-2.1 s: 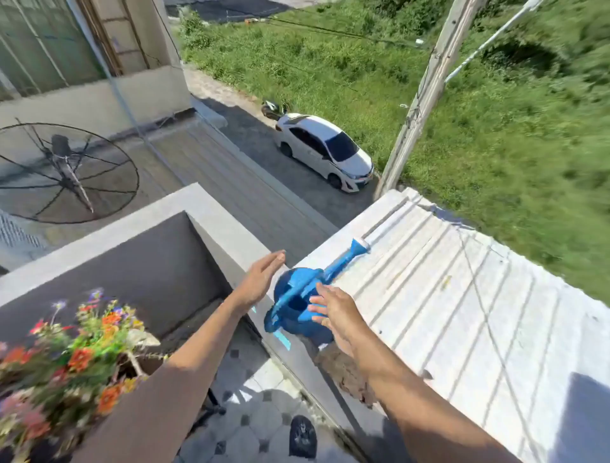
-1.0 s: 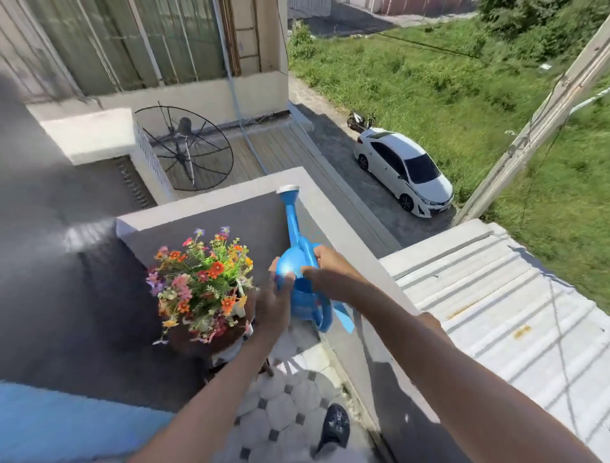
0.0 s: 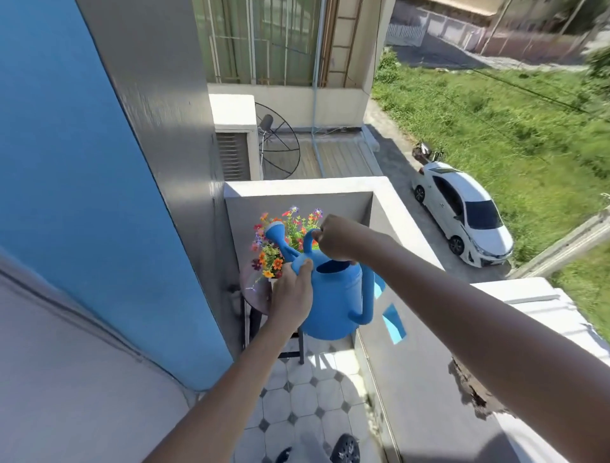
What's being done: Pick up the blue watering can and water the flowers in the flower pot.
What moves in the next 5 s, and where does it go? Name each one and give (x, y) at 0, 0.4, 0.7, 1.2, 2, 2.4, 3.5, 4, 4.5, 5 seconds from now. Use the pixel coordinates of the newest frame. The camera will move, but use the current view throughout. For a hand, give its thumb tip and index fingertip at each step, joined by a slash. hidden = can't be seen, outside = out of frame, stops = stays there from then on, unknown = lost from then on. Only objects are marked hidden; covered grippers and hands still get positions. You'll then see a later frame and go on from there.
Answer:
blue watering can: (331, 294) (335, 287) (344, 278) (379, 270) (364, 267) (351, 278) (390, 332) (391, 347) (393, 354) (400, 338)
left hand: (305, 260)/(303, 269) (310, 251)/(306, 270) (317, 243)/(314, 261) (353, 235)/(348, 252) (343, 230)/(339, 252) (327, 243)/(322, 258) (363, 290)/(352, 301) (360, 304)/(350, 314) (356, 311)/(351, 323) (369, 295)/(359, 302)
right hand: (327, 238)/(325, 240) (321, 230)/(325, 230) (325, 220)/(333, 224) (364, 208)/(377, 220) (355, 210)/(364, 227) (331, 218)/(343, 230) (365, 265)/(377, 278) (366, 279)/(378, 286) (364, 286)/(377, 293) (378, 270)/(393, 281)

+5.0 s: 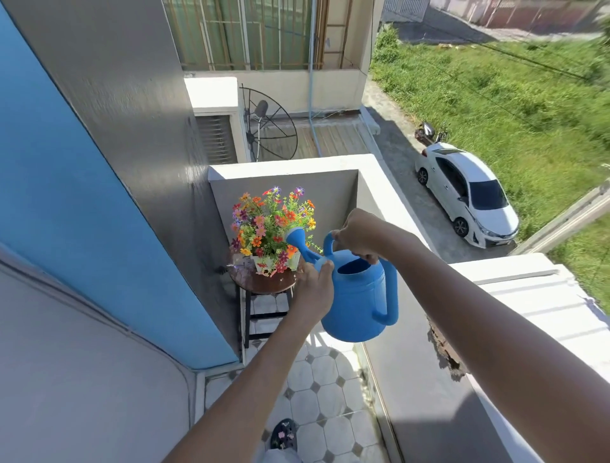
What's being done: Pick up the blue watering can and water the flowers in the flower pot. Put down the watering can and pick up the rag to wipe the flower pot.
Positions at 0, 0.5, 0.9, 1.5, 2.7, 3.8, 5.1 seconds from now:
blue watering can: (355, 297) (366, 284) (339, 280) (313, 270) (389, 252) (434, 250) (436, 249)
brown rag: (446, 348) (446, 348) (446, 348) (446, 348) (446, 348) (446, 348) (410, 270)
left hand: (329, 259)/(324, 268) (344, 245)/(339, 254) (314, 242)/(311, 255) (285, 231)/(283, 247) (390, 232)/(387, 238) (439, 215)/(439, 216) (398, 303)/(408, 288)
right hand: (337, 235)/(349, 243) (356, 222)/(368, 230) (323, 217)/(337, 225) (295, 207)/(306, 216) (411, 225)/(404, 226) (461, 228)/(460, 229) (405, 273)/(405, 275)

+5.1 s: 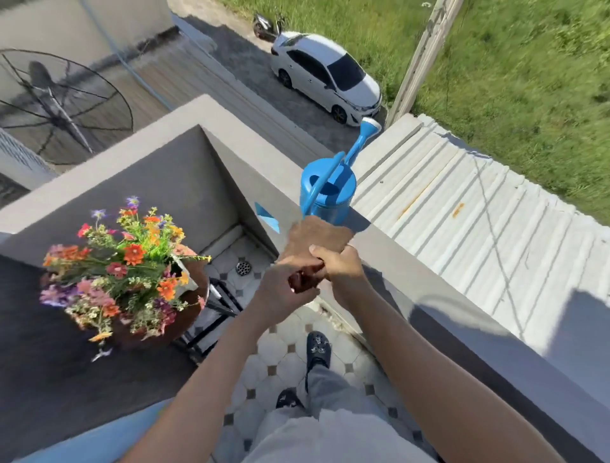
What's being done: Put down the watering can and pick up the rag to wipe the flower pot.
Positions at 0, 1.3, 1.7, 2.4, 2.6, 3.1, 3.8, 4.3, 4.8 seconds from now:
white flower pot with colorful flowers: (133, 279) (131, 275) (82, 244) outside outside outside outside outside outside
brown rag: (313, 244) (210, 240) (161, 198) (92, 128) (90, 141) (47, 106) (64, 166) (40, 128) outside
left hand: (318, 292)/(320, 268) (171, 287)/(176, 277) (105, 274)/(105, 274) (37, 223)/(38, 228) (25, 217)/(23, 222) (30, 211)/(41, 213) (27, 206)/(31, 200) (21, 198)/(30, 198) (19, 206)/(13, 210)
right hand: (310, 250)/(311, 248) (215, 242)/(218, 251) (165, 208)/(174, 221) (108, 141)/(98, 136) (107, 163)/(109, 155) (74, 120)/(58, 119) (99, 200)/(74, 189) (46, 129)/(40, 133) (35, 146)/(2, 131)

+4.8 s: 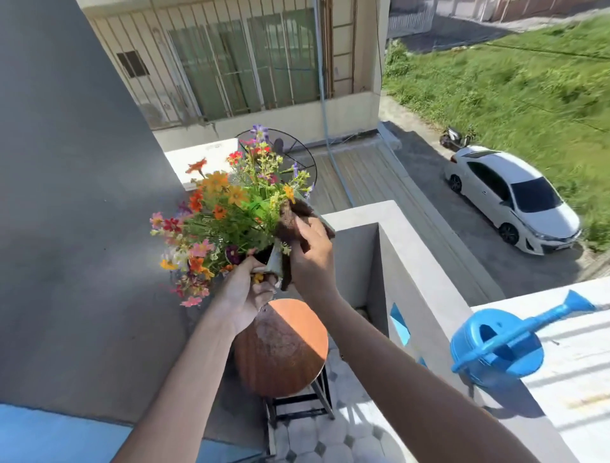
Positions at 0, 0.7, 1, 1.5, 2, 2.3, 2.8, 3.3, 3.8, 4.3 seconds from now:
white flower pot with colorful flowers: (238, 224) (228, 216) (242, 216) (263, 209) (279, 212) (286, 199) (258, 206) (255, 201) (248, 209) (239, 205)
brown rag: (297, 229) (307, 237) (310, 247) (344, 245) (340, 265) (323, 258) (305, 267) (323, 221) (324, 214) (308, 212)
left hand: (265, 268)/(263, 271) (257, 257)/(260, 261) (260, 263)/(263, 268) (239, 255)/(243, 262) (235, 231)/(251, 242) (273, 246)/(283, 270) (271, 249)/(285, 268) (267, 241)/(284, 264) (253, 246)/(275, 265) (254, 253)/(267, 268)
right hand: (294, 237)/(284, 224) (294, 260)/(285, 239) (299, 250)/(293, 238) (322, 217)/(323, 210) (338, 225)/(340, 222) (329, 231)/(328, 225) (304, 234)/(300, 238) (313, 241)/(305, 223) (327, 218)/(324, 208) (308, 202)/(304, 195)

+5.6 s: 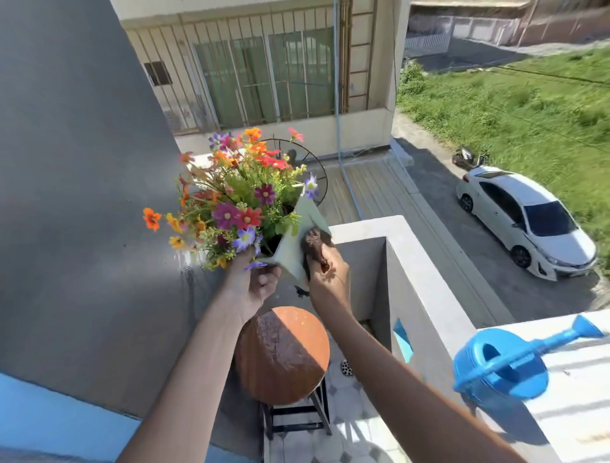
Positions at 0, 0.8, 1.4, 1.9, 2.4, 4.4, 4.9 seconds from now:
white flower pot with colorful flowers: (250, 210) (261, 217) (277, 225) (269, 214) (260, 220) (243, 229) (233, 240)
brown rag: (315, 248) (333, 249) (337, 281) (306, 290) (318, 262) (326, 292) (274, 333)
left hand: (256, 248)/(272, 263) (232, 258)/(237, 274) (228, 243)/(228, 259) (284, 244)/(299, 259) (264, 275)/(274, 278) (227, 278)/(228, 278) (231, 280)/(235, 279)
right hand: (312, 254)/(303, 249) (327, 208)/(326, 216) (330, 240)/(342, 237) (299, 245)/(306, 252) (319, 230)/(312, 225) (339, 284)/(333, 282) (271, 330)/(268, 315)

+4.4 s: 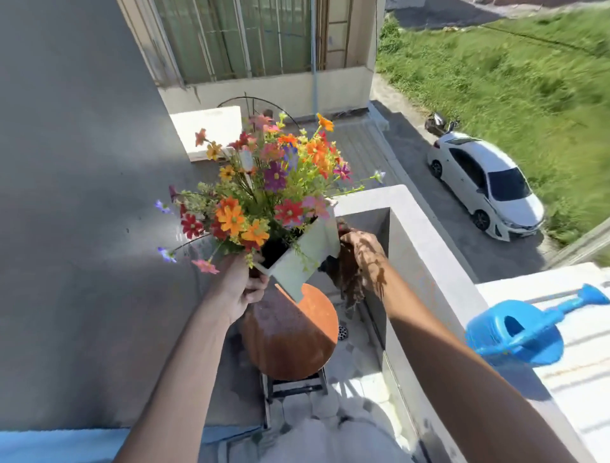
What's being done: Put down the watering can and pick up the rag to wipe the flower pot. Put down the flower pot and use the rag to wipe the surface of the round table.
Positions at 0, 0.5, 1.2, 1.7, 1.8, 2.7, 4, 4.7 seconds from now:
white flower pot with colorful flowers: (272, 205) (246, 216) (239, 233) (236, 225) (236, 225) (232, 226) (244, 238) (245, 235)
brown rag: (347, 269) (293, 314) (308, 296) (263, 357) (269, 345) (292, 276) (318, 298) (324, 310)
left hand: (255, 263)/(260, 264) (247, 261)/(253, 261) (240, 260)/(248, 261) (238, 245)/(245, 246) (237, 246)/(245, 246) (235, 244)/(240, 243) (246, 263)/(254, 261) (246, 260)/(254, 257)
right hand: (361, 260)/(353, 259) (290, 310)/(284, 294) (309, 310)/(301, 297) (282, 375)/(260, 361) (281, 353)/(262, 341) (293, 288)/(287, 273) (322, 316)/(320, 302) (326, 323)/(325, 313)

